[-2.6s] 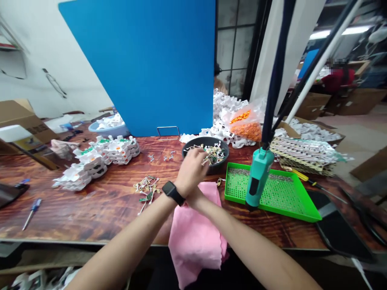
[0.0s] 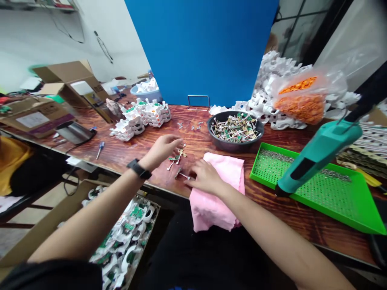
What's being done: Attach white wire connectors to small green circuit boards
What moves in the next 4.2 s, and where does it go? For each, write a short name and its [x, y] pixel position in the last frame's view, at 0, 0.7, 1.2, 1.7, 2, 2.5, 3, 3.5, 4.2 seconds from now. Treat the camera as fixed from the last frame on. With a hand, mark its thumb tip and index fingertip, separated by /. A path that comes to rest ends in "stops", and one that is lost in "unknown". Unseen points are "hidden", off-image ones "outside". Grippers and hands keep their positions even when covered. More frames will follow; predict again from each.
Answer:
small green circuit board with white wire: [183, 175] [183, 167] [185, 166] [188, 165] [241, 131] hidden hidden hidden hidden
small green circuit board with white wire: hidden hidden hidden hidden hidden [178, 150] [193, 153] [195, 158] [188, 166]
left hand: [187, 141]/[185, 144] [178, 172]/[181, 175] [183, 175]/[186, 173] [184, 169]/[188, 168] [180, 160]/[179, 156] [179, 154]/[178, 155] [192, 157]/[192, 155] [191, 157]/[195, 156] [189, 160]/[190, 163]
right hand: [186, 180]/[191, 175] [190, 166]/[187, 162] [188, 167]/[187, 167] [192, 161]/[191, 164] [234, 132]/[235, 130] [214, 145]/[211, 143] [195, 154]/[193, 164] [194, 165]/[196, 171] [189, 165]/[189, 171]

